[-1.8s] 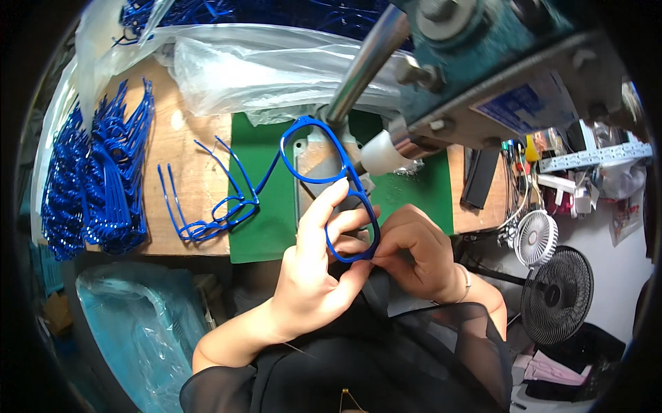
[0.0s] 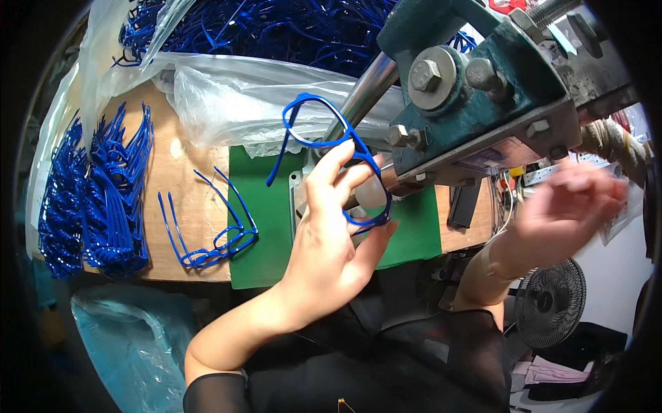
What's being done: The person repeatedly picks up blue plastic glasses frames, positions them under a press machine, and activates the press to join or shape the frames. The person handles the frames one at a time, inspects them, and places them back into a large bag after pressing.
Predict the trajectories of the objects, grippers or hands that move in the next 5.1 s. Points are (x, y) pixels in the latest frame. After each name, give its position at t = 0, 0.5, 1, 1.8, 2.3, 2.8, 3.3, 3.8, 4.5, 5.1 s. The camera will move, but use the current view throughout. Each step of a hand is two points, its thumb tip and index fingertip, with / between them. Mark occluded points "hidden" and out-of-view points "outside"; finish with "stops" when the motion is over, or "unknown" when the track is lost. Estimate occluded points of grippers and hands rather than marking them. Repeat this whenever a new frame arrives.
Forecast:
blue plastic glasses frame: (350, 148) (347, 136) (345, 137) (316, 222) (346, 271) (346, 285) (353, 286) (349, 267) (377, 238) (381, 227)
cloth-wrapped press lever: (614, 147) (575, 212) (619, 157) (606, 122) (606, 122) (606, 122) (606, 122) (606, 122) (608, 147) (610, 176)
left hand: (375, 226)/(340, 147) (394, 202)/(362, 146) (381, 212)/(346, 144) (348, 279)/(295, 202) (353, 291)/(354, 256) (356, 314)/(357, 272) (364, 321)/(361, 276) (362, 296)/(356, 245) (383, 216)/(362, 179) (386, 210)/(359, 172)
right hand: (604, 223)/(597, 169) (567, 392)/(586, 351) unknown

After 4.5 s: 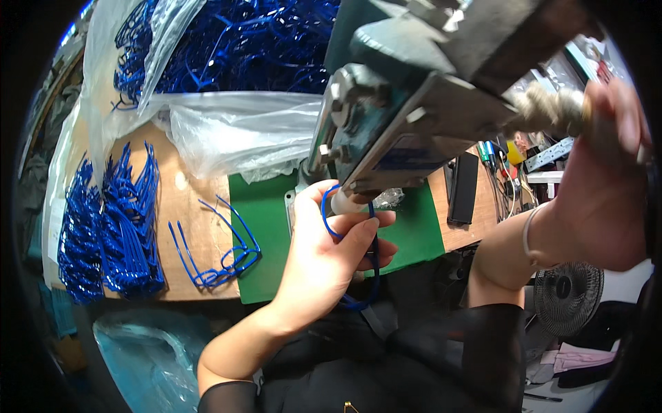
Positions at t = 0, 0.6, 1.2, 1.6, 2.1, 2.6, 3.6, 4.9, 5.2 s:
blue plastic glasses frame: (362, 243) (373, 234) (291, 250) (245, 244) (231, 266) stops
blue plastic glasses frame: hidden hidden hidden hidden hidden (241, 33) (253, 36) (314, 295) (281, 298)
cloth-wrapped press lever: (579, 114) (589, 145) (596, 120) stops
left hand: (367, 222)/(348, 190) (370, 216)/(345, 184) (312, 262)/(301, 233) (256, 255)/(243, 239) (261, 119)/(253, 106) (225, 39)/(220, 37) (237, 39)/(246, 45) (254, 286)/(269, 281) (236, 327)/(233, 308)

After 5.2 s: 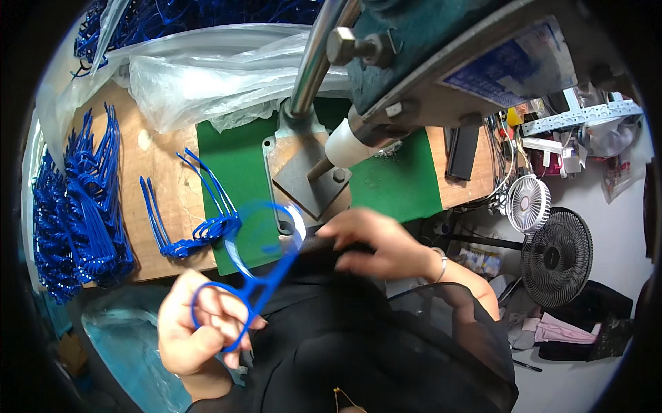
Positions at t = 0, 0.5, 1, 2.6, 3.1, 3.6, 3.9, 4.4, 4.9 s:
blue plastic glasses frame: (259, 281) (261, 179) (305, 179) (300, 108) (316, 85) (310, 82) (269, 160) (288, 189) (329, 264)
left hand: (208, 328)/(202, 298) (322, 259)/(235, 174) (346, 254)/(291, 179) (361, 191)/(282, 104) (383, 158)/(323, 89) (369, 167)/(314, 92) (337, 231)/(247, 151) (333, 246)/(265, 171) (326, 253)/(328, 226)
right hand: (342, 254)/(333, 233) (375, 189)/(377, 188) (371, 192)/(376, 191) (571, 167)/(558, 134) unknown

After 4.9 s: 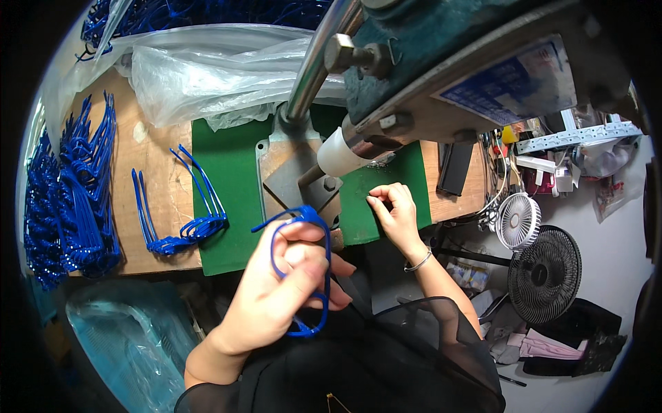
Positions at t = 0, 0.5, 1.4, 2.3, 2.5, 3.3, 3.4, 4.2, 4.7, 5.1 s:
blue plastic glasses frame: (316, 271) (317, 285) (317, 294) (339, 218) (347, 219) (384, 222) (373, 219) (220, 215) (180, 235) (180, 235)
cloth-wrapped press lever: (624, 109) (624, 109) (624, 109) (624, 109) (624, 109) (614, 223) hidden (629, 117) (621, 100) (621, 100)
left hand: (314, 259)/(317, 232) (333, 301)/(332, 255) (347, 313)/(346, 267) (347, 202)/(317, 149) (353, 188)/(326, 143) (373, 178)/(332, 130) (365, 178)/(325, 132) (249, 227)/(242, 200) (270, 255)/(275, 235) (303, 290)/(298, 289)
right hand: (372, 197)/(375, 195) (336, 261)/(344, 252) (340, 268)/(343, 255) (357, 228)/(344, 210) (508, 166)/(498, 142) outside/(599, 342) unknown

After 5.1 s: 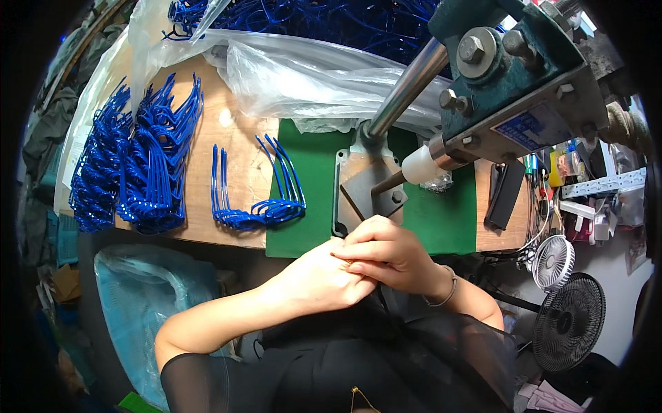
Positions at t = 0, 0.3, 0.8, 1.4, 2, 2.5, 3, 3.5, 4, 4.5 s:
blue plastic glasses frame: hidden hidden hidden outside (315, 53) (309, 124) (327, 182) (350, 174) (376, 188) (385, 191)
left hand: (358, 284)/(353, 281) (352, 268)/(367, 263) (310, 16)/(304, 10) (277, 20)/(268, 10) (298, 50)/(299, 48) (319, 168)/(288, 130) (368, 254)/(319, 177) (385, 247)/(340, 169) (391, 262)/(370, 188) (387, 267)/(373, 190)
right hand: (350, 270)/(337, 254) (381, 246)/(375, 214) (426, 218)/(427, 216) (421, 218)/(422, 217) (424, 218)/(425, 218) (426, 213)/(433, 195) (434, 210)/(436, 211) (429, 212)/(431, 213) (395, 258)/(404, 249) (396, 268)/(403, 255)

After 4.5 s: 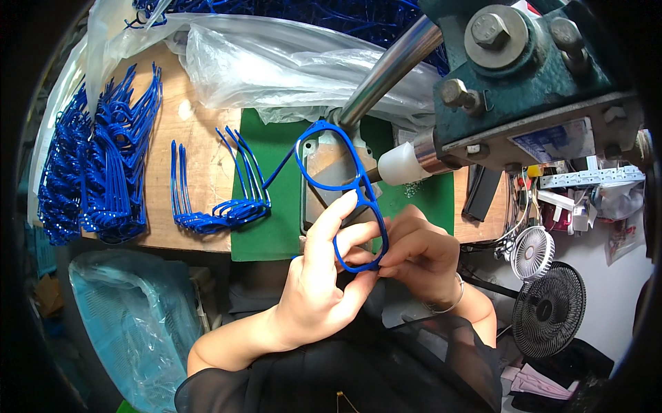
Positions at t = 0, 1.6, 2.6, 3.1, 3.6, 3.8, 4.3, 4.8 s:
blue plastic glasses frame: (358, 191) (387, 107) (344, 233) (354, 272) (357, 273) (359, 273) (366, 265) (394, 212)
left hand: (362, 274)/(344, 193) (411, 192)/(390, 117) (350, 255)/(332, 215) (364, 291)/(368, 249) (362, 304)/(369, 259) (364, 306)/(369, 259) (374, 294)/(374, 238) (416, 200)/(398, 152)

